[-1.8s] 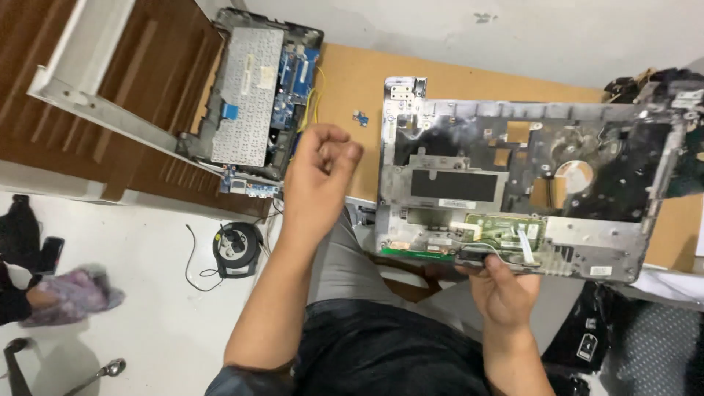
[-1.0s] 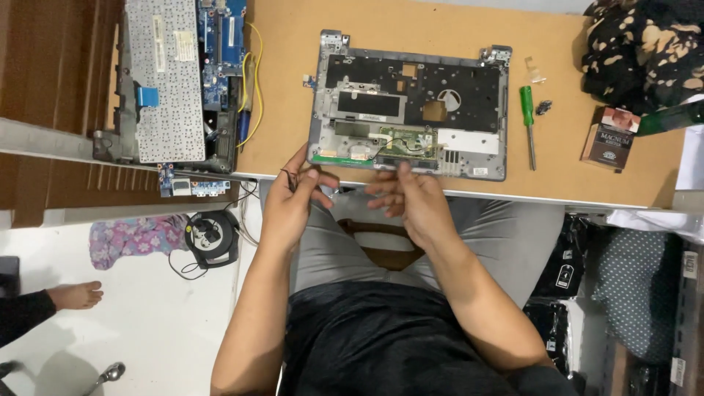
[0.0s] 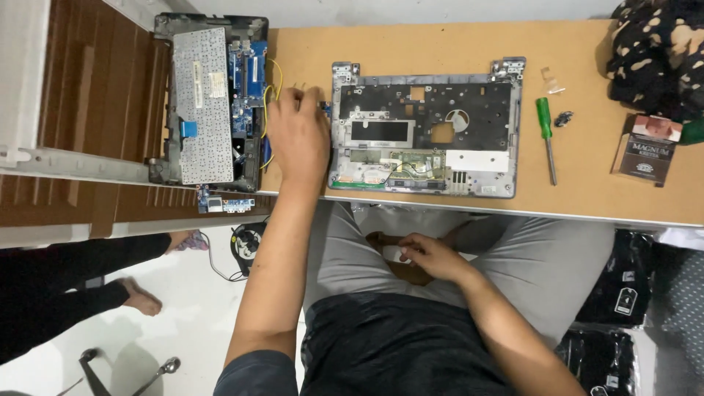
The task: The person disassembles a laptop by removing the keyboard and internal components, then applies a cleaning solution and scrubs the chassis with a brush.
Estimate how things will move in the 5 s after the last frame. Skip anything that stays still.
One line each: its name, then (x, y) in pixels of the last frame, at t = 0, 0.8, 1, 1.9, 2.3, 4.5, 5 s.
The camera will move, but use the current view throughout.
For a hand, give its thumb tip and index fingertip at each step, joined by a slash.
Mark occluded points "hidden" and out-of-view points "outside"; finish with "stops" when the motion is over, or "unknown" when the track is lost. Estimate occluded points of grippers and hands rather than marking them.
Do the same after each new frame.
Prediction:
green bottle with black cap: outside outside outside (698, 210) (443, 255) hidden hidden
small blue circuit board: (326, 108) (203, 133) (217, 132) stops
metal tweezers: (300, 137) (299, 114) stops
left hand: (316, 109)/(317, 94) (213, 141)/(180, 117) (380, 242)/(386, 238) (404, 250)/(406, 245) (403, 253)/(404, 245) (343, 174)/(333, 159) (324, 170)/(309, 151)
right hand: (401, 250)/(399, 247) (395, 250)/(392, 246) (418, 241)/(419, 255) (684, 209)/outside (424, 267)/(427, 241) unknown

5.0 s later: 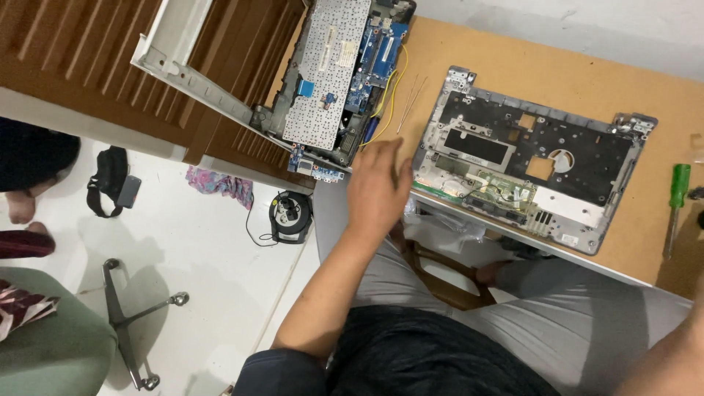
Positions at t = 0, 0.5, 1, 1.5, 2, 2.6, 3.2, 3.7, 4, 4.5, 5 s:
laptop base with keyboard and blue motherboard: (336, 72) (331, 75) (335, 69) (346, 66) (294, 41) (267, 60) (320, 48) (320, 51) (335, 71) (340, 88) (348, 79)
small blue brush: hidden hidden hidden hidden hidden (356, 82) (402, 83) (445, 83) (473, 84) (539, 259) (507, 265)
left hand: (408, 162)/(398, 140) (272, 144)/(276, 145) (269, 119)/(273, 125) (301, 131)/(293, 138) (234, 107)/(237, 110) (206, 124)/(211, 124) (245, 129)/(239, 139) (251, 134)/(243, 142) (278, 142)/(272, 150) (275, 140)/(280, 140) (289, 135)/(291, 154)

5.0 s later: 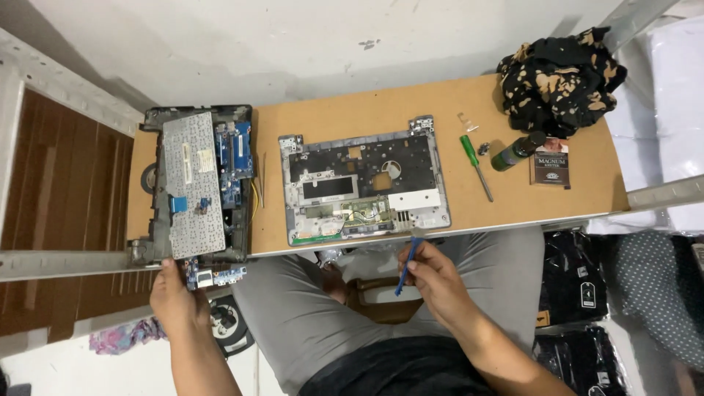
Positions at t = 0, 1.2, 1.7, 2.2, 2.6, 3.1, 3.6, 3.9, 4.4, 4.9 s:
small blue brush: (407, 265) (383, 276) (370, 277) (377, 275) (373, 274) (363, 280) (368, 288) (365, 292) stops
left hand: (163, 258)/(177, 272) (369, 292)/(375, 290) (360, 290)/(369, 286) (365, 290)/(373, 286) (363, 289)/(371, 285) (363, 290)/(367, 284) (373, 290)/(376, 281) (371, 291)/(373, 283) (370, 286)/(372, 281) (368, 285)/(370, 280)
right hand: (410, 262)/(404, 259) (372, 225)/(365, 212) (357, 189)/(352, 186) (386, 219)/(381, 207) (353, 198)/(352, 195) (344, 191)/(334, 175) (376, 221)/(369, 209) (375, 202)/(372, 197) (366, 235)/(361, 230) (358, 215)/(352, 208)

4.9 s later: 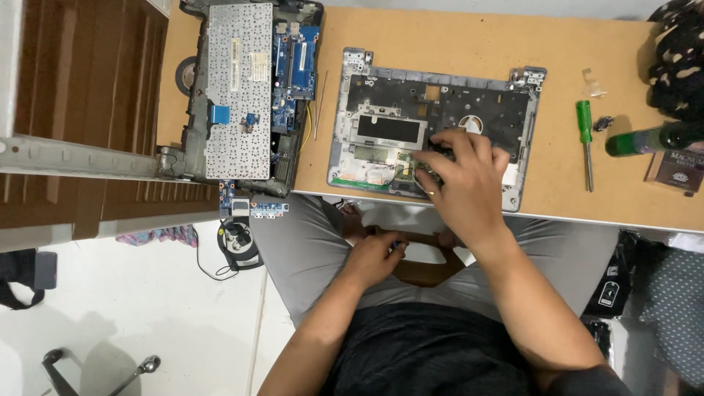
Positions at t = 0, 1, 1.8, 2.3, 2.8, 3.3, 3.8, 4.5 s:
green bottle with black cap: (655, 140) (655, 140) (655, 140) (672, 149) (484, 251) (487, 377) (483, 301) (537, 196)
small blue brush: (394, 245) hidden (394, 243) (400, 254) (442, 276) (444, 384) (417, 282) (405, 231)
left hand: (403, 244)/(405, 238) (404, 243)/(405, 237) (407, 243)/(404, 242) (399, 247)/(411, 241) (480, 265)/(489, 221) outside/(508, 359) (436, 276)/(461, 256) (412, 231)/(421, 228)
right hand: (421, 170)/(419, 161) (391, 196)/(392, 187) (641, 177)/outside (633, 157)/(680, 137) (473, 268)/(473, 245) (483, 389)/(453, 372) (485, 330)/(456, 295) (525, 205)/(536, 176)

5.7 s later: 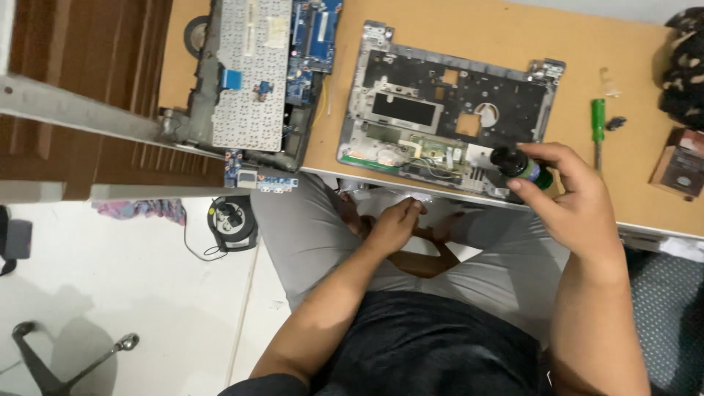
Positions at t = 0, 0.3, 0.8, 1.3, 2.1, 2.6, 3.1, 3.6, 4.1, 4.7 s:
green bottle with black cap: (521, 167) (452, 140) (398, 144) (417, 134) (489, 50) (473, 43) (575, 71) (564, 75) (601, 142) (620, 161)
left hand: (416, 201)/(424, 213) (412, 199)/(420, 211) (412, 200)/(418, 211) (414, 202)/(420, 211) (401, 192)/(417, 209) (400, 190)/(415, 209) (406, 192)/(419, 212) (403, 194)/(417, 211) (403, 193)/(417, 212) (411, 195)/(419, 217)
right hand: (515, 182)/(522, 148) (444, 159)/(440, 126) (401, 158)/(394, 133) (421, 153)/(418, 120) (476, 61)/(479, 32) (467, 58)/(470, 28) (561, 83)/(565, 53) (560, 91)/(562, 61) (591, 155)/(615, 125) (609, 170)/(647, 145)

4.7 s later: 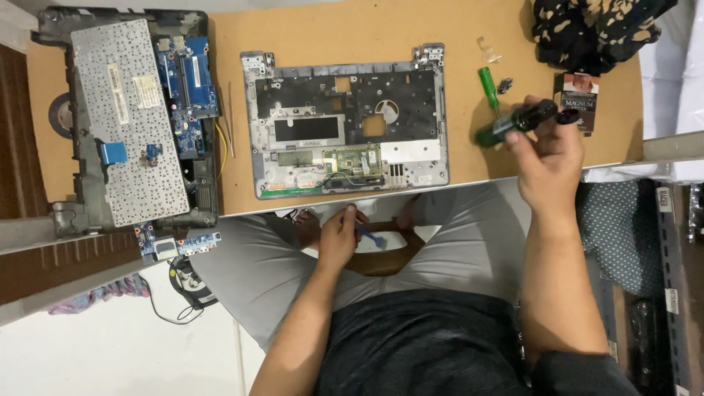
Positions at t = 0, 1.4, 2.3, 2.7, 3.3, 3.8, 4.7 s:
green bottle with black cap: (515, 123) (505, 112) stops
small blue brush: (371, 236) (420, 204) (435, 141) (436, 139) (410, 150) (429, 145) (441, 143)
left hand: (349, 205)/(365, 222) (426, 197)/(431, 187) (450, 140)/(449, 141) (450, 151)/(444, 152) (422, 147)/(419, 147) (444, 143)/(439, 142) (452, 133)/(442, 134)
right hand: (507, 134)/(530, 104) (434, 189)/(461, 119) (438, 192)/(480, 105) (438, 195)/(482, 102) (439, 194)/(479, 103) (437, 194)/(479, 102) (434, 193)/(487, 98)

